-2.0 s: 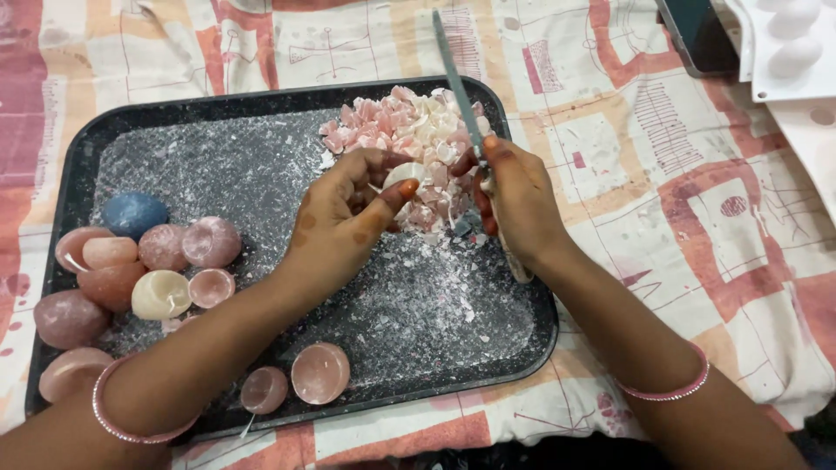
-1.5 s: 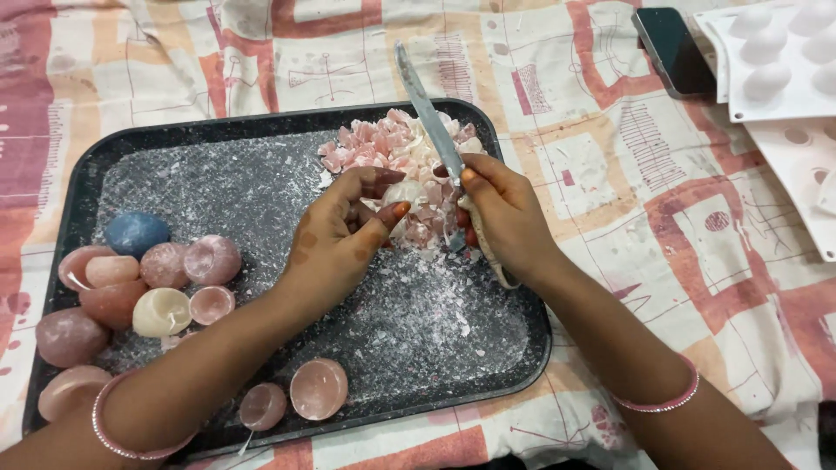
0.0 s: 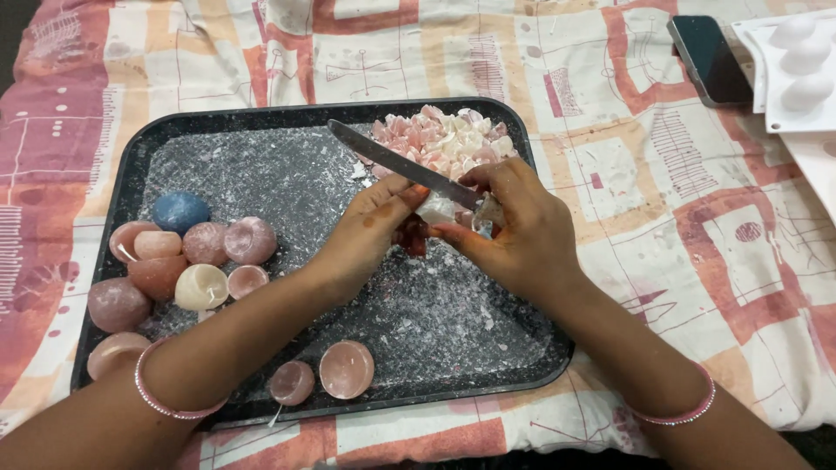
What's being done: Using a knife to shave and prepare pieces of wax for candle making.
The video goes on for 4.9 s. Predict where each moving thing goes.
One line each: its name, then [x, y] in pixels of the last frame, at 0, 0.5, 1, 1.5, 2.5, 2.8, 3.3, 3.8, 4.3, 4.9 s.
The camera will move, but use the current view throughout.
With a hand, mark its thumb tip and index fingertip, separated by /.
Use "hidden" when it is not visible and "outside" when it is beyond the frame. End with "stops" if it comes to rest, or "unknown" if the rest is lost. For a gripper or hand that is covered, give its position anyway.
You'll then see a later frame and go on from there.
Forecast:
knife with pale handle: [438, 181] [438, 193] [429, 210] [426, 194] [425, 182] [427, 181] [414, 216] [418, 198] [427, 170] [420, 195]
white wax chunk: [438, 209] [439, 221] [437, 240] [437, 229] [441, 223] [439, 221] [434, 238] [445, 232] [444, 210] [443, 218]
left hand: [417, 186]/[433, 204] [421, 199]/[428, 216] [437, 203]/[437, 225] [433, 196]/[436, 216] [438, 186]/[443, 203] [446, 180]/[443, 205] [435, 220]/[459, 210] [449, 186]/[449, 216] [433, 173]/[444, 197] [442, 189]/[455, 197]
right hand: [433, 231]/[468, 181] [433, 247]/[472, 216] [428, 268]/[467, 222] [428, 251]/[471, 235] [431, 236]/[463, 223] [424, 235]/[466, 229] [415, 253]/[454, 211] [431, 236]/[466, 221] [434, 224]/[471, 215] [432, 233]/[473, 223]

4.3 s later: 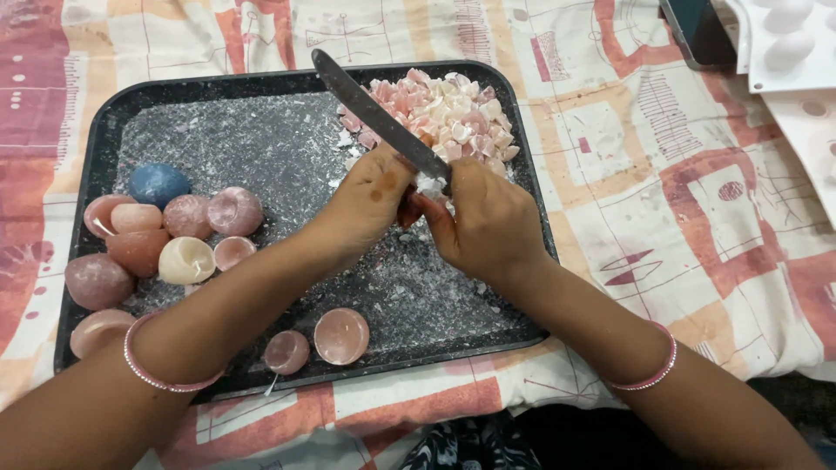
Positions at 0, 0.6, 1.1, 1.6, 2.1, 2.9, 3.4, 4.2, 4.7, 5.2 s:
knife with pale handle: [408, 144] [401, 170] [403, 160] [409, 145] [408, 154] [403, 148] [398, 150] [402, 157] [406, 163] [442, 137]
white wax chunk: [427, 185] [426, 195] [431, 191] [429, 177] [423, 180] [428, 184] [419, 189] [418, 192] [415, 188] [418, 170]
left hand: [414, 147]/[427, 172] [424, 165]/[438, 173] [422, 165]/[426, 187] [408, 160]/[420, 171] [411, 164]/[414, 179] [416, 170]/[423, 185] [409, 161]/[417, 177] [413, 169]/[415, 184] [407, 159]/[422, 187] [409, 138]/[424, 153]
right hand: [416, 200]/[454, 191] [415, 209]/[457, 198] [425, 206]/[454, 192] [420, 194]/[456, 193] [416, 199]/[454, 198] [423, 193]/[452, 195] [404, 215]/[448, 197] [401, 217]/[448, 193] [408, 208]/[449, 181] [468, 138]/[484, 177]

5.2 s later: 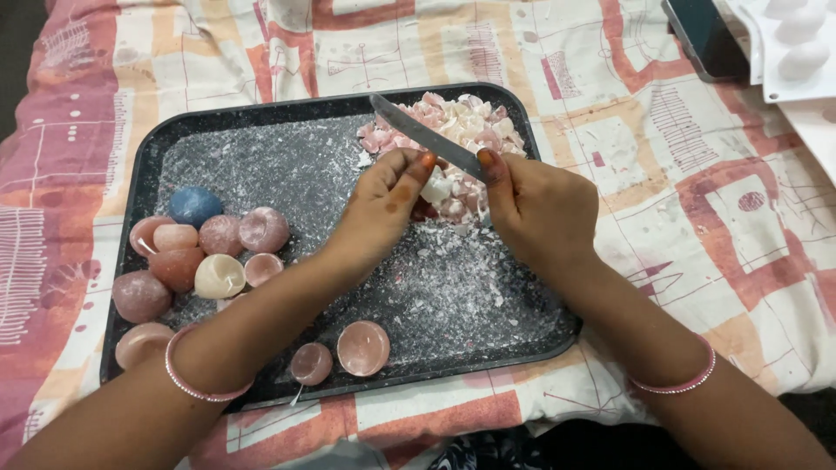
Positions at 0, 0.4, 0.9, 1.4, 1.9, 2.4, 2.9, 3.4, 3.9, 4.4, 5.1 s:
knife with pale handle: [457, 155] [476, 137] [477, 130] [498, 126] [498, 118] [496, 120] [490, 128] [492, 109] [483, 113] [477, 111] [476, 183]
white wax chunk: [435, 187] [436, 167] hidden hidden hidden hidden hidden hidden hidden hidden hidden
translucent white wax wedge: [384, 190] [384, 190] [384, 190] [384, 190] [384, 190] [384, 190] [384, 190] [410, 199] [406, 231] [430, 246] [399, 217]
left hand: [426, 157]/[441, 171] [425, 148]/[436, 166] [427, 154]/[445, 149] [430, 159]/[426, 174] [425, 173]/[388, 115] [422, 183]/[398, 120] [415, 195]/[385, 151] [411, 218]/[397, 180] [420, 259]/[398, 221] [427, 261]/[419, 227] [417, 239]/[394, 206]
right hand: [482, 156]/[498, 191] [503, 153]/[513, 153] [509, 149]/[514, 146] [539, 145]/[530, 145] [544, 150]/[532, 140] [536, 153]/[528, 140] [522, 165]/[522, 144] [514, 155]/[520, 123] [510, 156]/[516, 129] [506, 155]/[512, 130] [507, 238]/[508, 187]

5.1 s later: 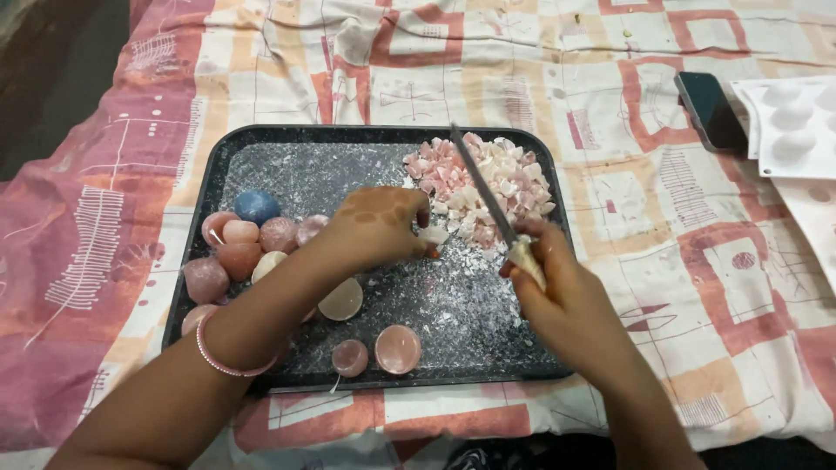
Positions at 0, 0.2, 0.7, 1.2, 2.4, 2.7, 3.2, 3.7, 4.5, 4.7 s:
knife with pale handle: [496, 213] [479, 259] [481, 272] [428, 274] [466, 272] [464, 266] [423, 271] [561, 256] [499, 267] [509, 267]
translucent white wax wedge: [432, 235] [435, 234] [420, 229] [378, 112] [388, 150] [388, 152] [385, 146] [404, 162] [423, 264] [426, 257]
left hand: [435, 257]/[417, 226] [439, 255]/[416, 228] [431, 249]/[418, 217] [395, 136]/[369, 123] [397, 160]/[375, 153] [396, 163]/[376, 151] [392, 158]/[371, 150] [409, 179]/[391, 164] [433, 249]/[423, 244] [427, 284]/[431, 249]
right hand: [519, 265]/[524, 220] [492, 305]/[498, 266] [496, 333]/[503, 294] [457, 319]/[458, 283] [516, 333]/[498, 300] [507, 323]/[494, 291] [458, 317]/[448, 278] [580, 315]/[579, 284] [525, 323]/[523, 292] [530, 323]/[527, 292]

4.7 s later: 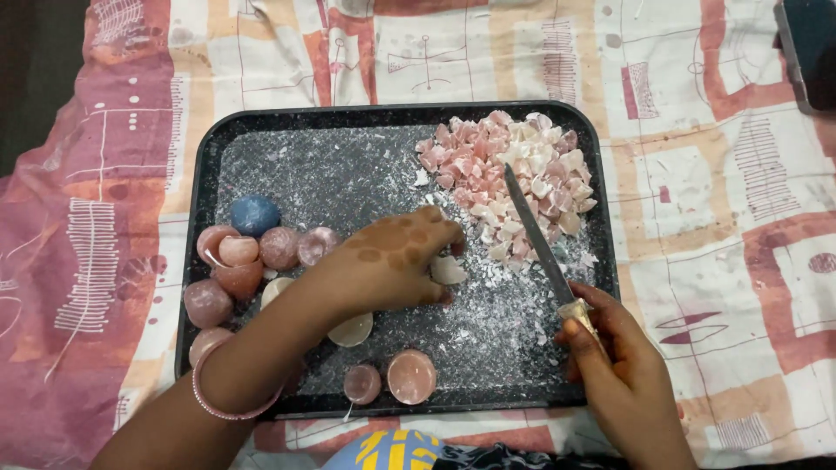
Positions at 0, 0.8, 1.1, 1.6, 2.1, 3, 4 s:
knife with pale handle: [549, 262] [571, 281] [512, 269] [477, 273] [470, 266] [467, 266] [455, 269]
translucent white wax wedge: [448, 270] [449, 240] [464, 230] [455, 252] [443, 259] stops
left hand: [451, 298]/[454, 253] [434, 257]/[445, 220] [444, 238]/[444, 214] [445, 251]/[441, 231] [488, 164]/[450, 140] [525, 140]/[463, 127] [514, 148]/[461, 141]
right hand: [571, 332]/[569, 291] [580, 351]/[581, 316] [538, 332]/[537, 300] [488, 323]/[498, 287] [481, 320]/[495, 304] [478, 319]/[495, 313] [479, 339]/[483, 294]

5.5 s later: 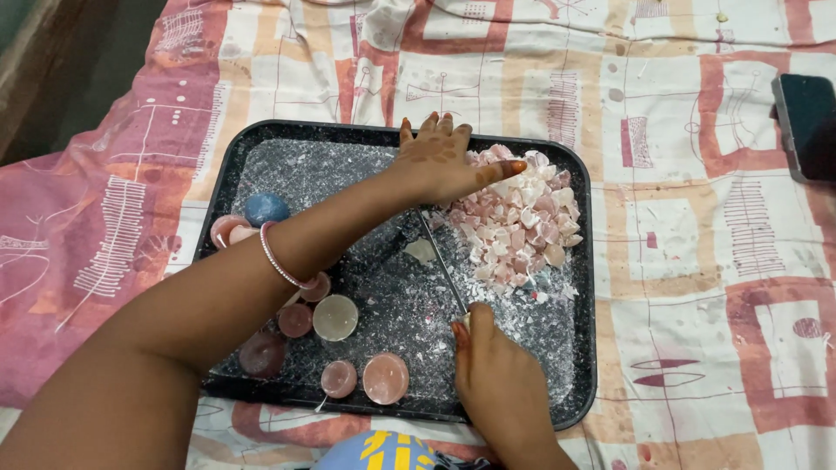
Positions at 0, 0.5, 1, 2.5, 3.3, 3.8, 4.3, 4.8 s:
knife with pale handle: [445, 274] [446, 273] [439, 270] [432, 263] [475, 252] [463, 273] [451, 280] [446, 276]
left hand: [520, 167]/[465, 126] [514, 171]/[469, 120] [502, 169]/[461, 127] [492, 173]/[453, 136] [407, 248]/[436, 192] [429, 255]/[423, 235] [419, 256]/[418, 242] [420, 266]/[418, 241]
right hand: [456, 330]/[472, 317] [455, 326]/[474, 323] [453, 323]/[470, 319] [439, 303]/[460, 310] [476, 297]/[498, 301] [473, 319]/[492, 307] [456, 329]/[472, 320] [448, 331]/[465, 321]

